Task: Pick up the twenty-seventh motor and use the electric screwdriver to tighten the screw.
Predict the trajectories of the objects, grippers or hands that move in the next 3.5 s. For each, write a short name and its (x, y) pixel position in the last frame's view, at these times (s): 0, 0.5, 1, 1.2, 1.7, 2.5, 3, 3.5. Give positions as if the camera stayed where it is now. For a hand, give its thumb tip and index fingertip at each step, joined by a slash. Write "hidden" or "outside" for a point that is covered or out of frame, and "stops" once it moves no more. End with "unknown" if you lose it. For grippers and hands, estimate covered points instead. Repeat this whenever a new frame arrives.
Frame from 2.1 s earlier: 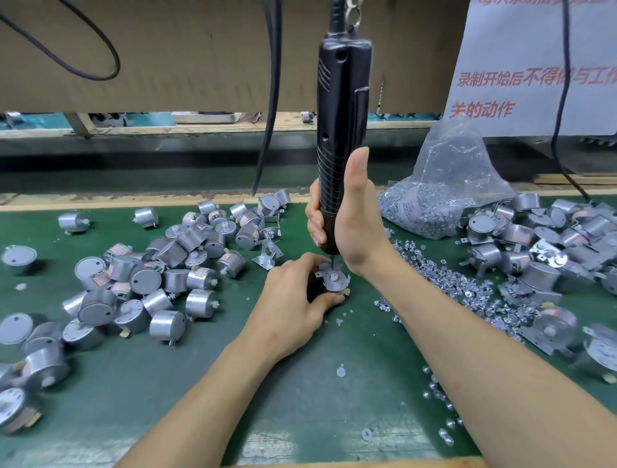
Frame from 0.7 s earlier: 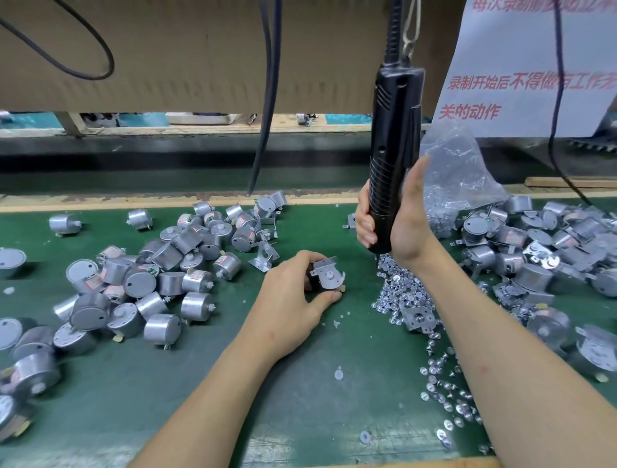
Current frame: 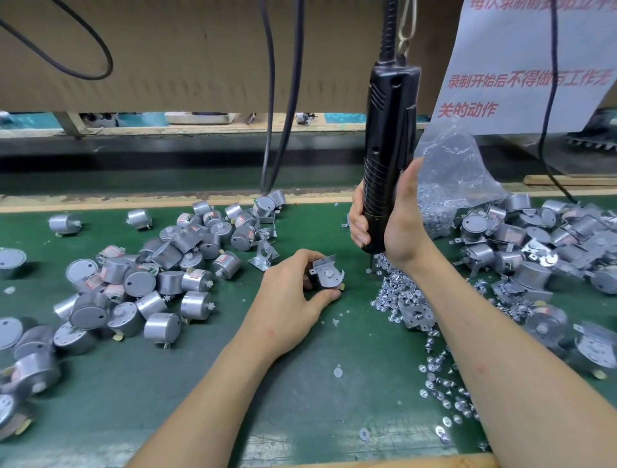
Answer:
black electric screwdriver: (388, 154) (388, 157) (388, 157) (388, 155) (382, 160) (388, 136) (370, 147) (364, 148)
right hand: (414, 156)/(356, 212) (413, 156)/(358, 211) (413, 157)/(356, 212) (414, 157)/(354, 211) (407, 162)/(351, 216) (419, 154)/(339, 212) (396, 162)/(325, 220) (389, 163)/(323, 222)

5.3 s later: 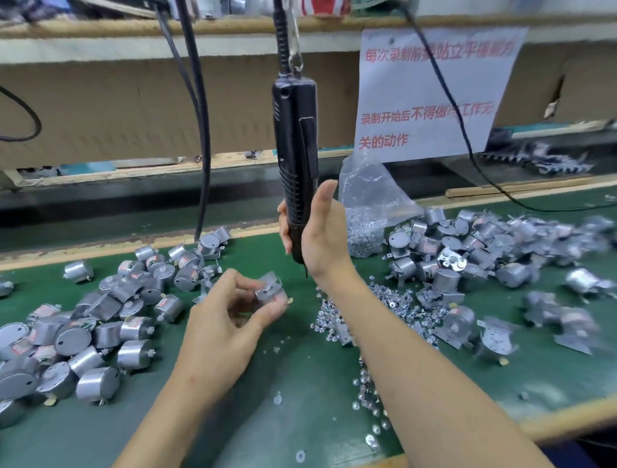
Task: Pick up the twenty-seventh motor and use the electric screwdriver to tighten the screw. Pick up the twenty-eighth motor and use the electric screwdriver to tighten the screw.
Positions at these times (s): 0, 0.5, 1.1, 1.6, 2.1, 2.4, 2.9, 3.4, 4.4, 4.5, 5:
black electric screwdriver: (298, 164) (292, 172) (286, 180) (315, 171) (301, 191) (301, 196) stops
silver motor with bracket: (271, 290) (456, 205) hidden hidden hidden hidden hidden hidden hidden hidden hidden
silver cylindrical motor: (168, 309) (168, 309) (168, 309) (220, 308) (271, 307) (269, 301) stops
left hand: (287, 300)/(265, 293) (469, 203)/(449, 195) (345, 314)/(349, 340) (179, 296)/(162, 292) (275, 311)/(298, 289) (275, 309)/(275, 272) (281, 304)/(276, 273) stops

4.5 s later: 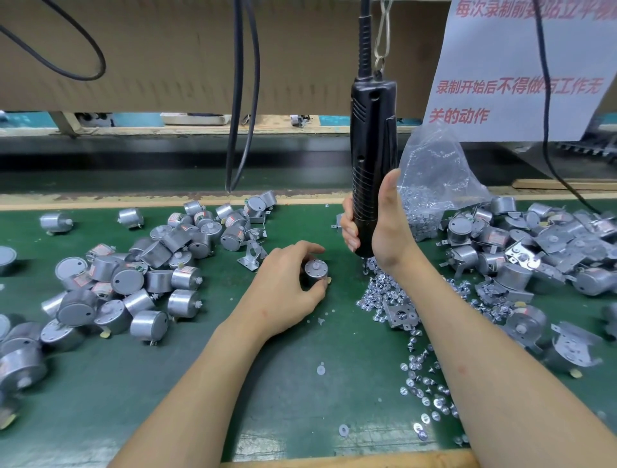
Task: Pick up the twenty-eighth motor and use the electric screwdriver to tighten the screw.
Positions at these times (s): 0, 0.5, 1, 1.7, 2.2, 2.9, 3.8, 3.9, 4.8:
black electric screwdriver: (372, 162) (368, 163) (368, 162) (371, 162) (370, 164) (366, 159) (366, 153) (365, 154) (372, 144)
metal mounting bracket: (253, 255) (253, 255) (253, 255) (253, 255) (253, 255) (253, 255) (295, 231) (310, 238) (319, 265)
left hand: (328, 276)/(323, 247) (326, 276)/(323, 247) (326, 275)/(323, 247) (326, 276)/(323, 249) (325, 278)/(326, 251) (327, 280)/(325, 248) (283, 234)/(280, 235) (298, 252)/(297, 252) (326, 292)/(317, 239)
right hand: (393, 167)/(349, 220) (389, 167)/(343, 220) (389, 168)/(341, 220) (391, 166)/(343, 219) (388, 168)/(342, 220) (383, 166)/(337, 216) (384, 161)/(336, 214) (382, 161)/(335, 214) (393, 151)/(338, 208)

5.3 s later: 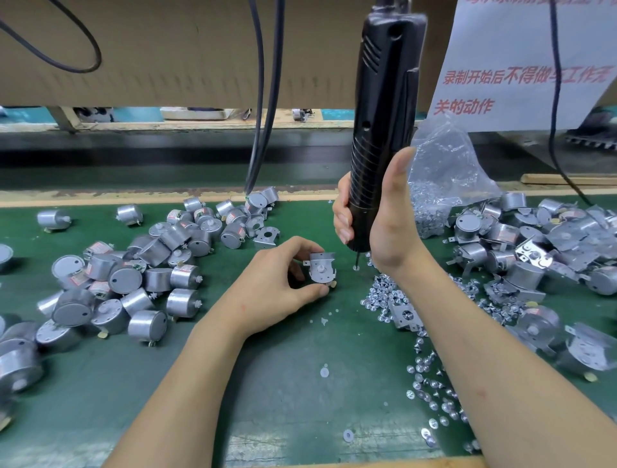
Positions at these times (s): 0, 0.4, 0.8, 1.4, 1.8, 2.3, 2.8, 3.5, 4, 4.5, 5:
black electric screwdriver: (381, 130) (385, 121) (350, 137) (343, 142) (340, 143) (326, 148) (349, 127) (366, 121) (364, 120) (360, 121) (355, 120)
silver cylindrical motor: (322, 275) (321, 275) (321, 275) (321, 275) (320, 276) (316, 277) (319, 276) (325, 278) (318, 270) (317, 266) (313, 244)
metal mounting bracket: (322, 265) (321, 265) (320, 268) (320, 269) (319, 270) (317, 273) (322, 266) (328, 260) (318, 257) (313, 253) (308, 231)
left hand: (327, 287)/(325, 256) (331, 287)/(324, 259) (330, 284)/(316, 260) (331, 283)/(314, 262) (329, 284)/(317, 256) (328, 283)/(320, 267) (333, 291)/(323, 254) (314, 276)/(320, 266) (306, 257)/(309, 256) (302, 254)/(295, 257) (292, 237)/(290, 237)
right hand: (406, 143)/(344, 205) (406, 149)/(332, 206) (368, 156)/(308, 215) (358, 158)/(305, 216) (354, 157)/(307, 220) (341, 162)/(295, 222) (365, 146)/(309, 209) (385, 136)/(329, 199) (384, 133)/(330, 197) (382, 135)/(328, 200) (353, 138)/(331, 200)

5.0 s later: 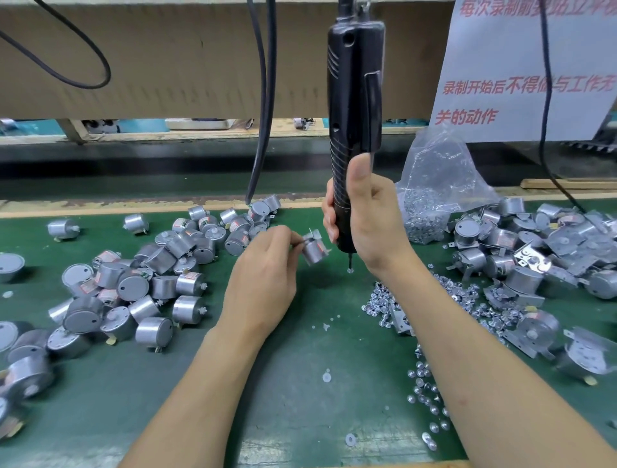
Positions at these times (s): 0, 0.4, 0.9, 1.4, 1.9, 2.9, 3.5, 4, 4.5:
black electric screwdriver: (353, 133) (343, 144) (345, 147) (355, 142) (351, 146) (362, 136) (359, 135) stops
silver cylindrical motor: (314, 251) (298, 226) (312, 224) (310, 222) (309, 226) (321, 288) stops
metal mounting bracket: (309, 238) (291, 207) (311, 210) (305, 255) (305, 256) (304, 257) stops
metal mounting bracket: (269, 242) (269, 242) (269, 242) (269, 242) hidden hidden (272, 240) (271, 247) (281, 254)
left hand: (294, 245)/(292, 244) (264, 223)/(268, 223) (285, 225)/(292, 227) (298, 255)/(296, 256) (325, 244)/(319, 216) (312, 266)/(301, 251) (270, 246)/(260, 248) (250, 240)/(261, 230) (274, 244)/(280, 230)
right hand: (351, 151)/(331, 208) (296, 223)/(327, 225) (303, 235)/(337, 230) (308, 232)/(335, 224) (306, 235)/(326, 225) (323, 184)/(343, 220) (322, 184)/(345, 219) (316, 185)/(341, 223) (314, 185)/(339, 225)

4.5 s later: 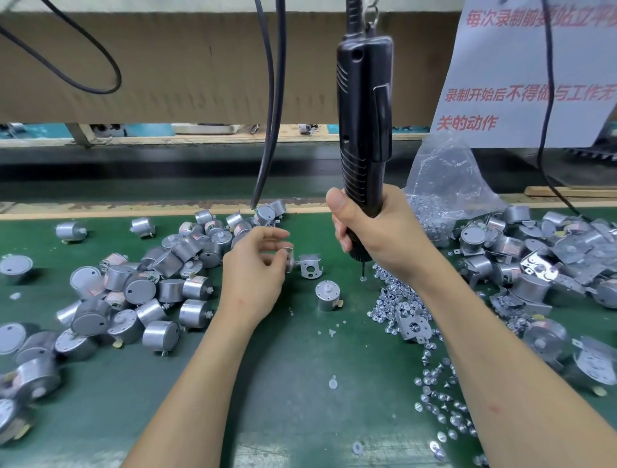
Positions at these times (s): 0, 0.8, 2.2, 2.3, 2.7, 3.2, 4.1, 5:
black electric screwdriver: (364, 145) (374, 144) (370, 161) (366, 165) (360, 170) (347, 171) (409, 153) (405, 159)
metal mounting bracket: (286, 259) hidden (328, 285) (328, 286) (327, 288) (326, 290) (328, 283) (328, 280)
left hand: (280, 249)/(287, 235) (340, 267)/(331, 262) (338, 306)/(325, 285) (337, 305)/(326, 282) (335, 307)/(324, 284) (333, 304)/(326, 279) (344, 299)/(332, 282) (332, 285)/(334, 281)
right hand: (323, 192)/(346, 231) (395, 161)/(341, 218) (388, 181)/(324, 237) (385, 184)/(322, 239) (379, 189)/(317, 243) (356, 185)/(313, 245) (431, 160)/(374, 213) (422, 164)/(372, 215)

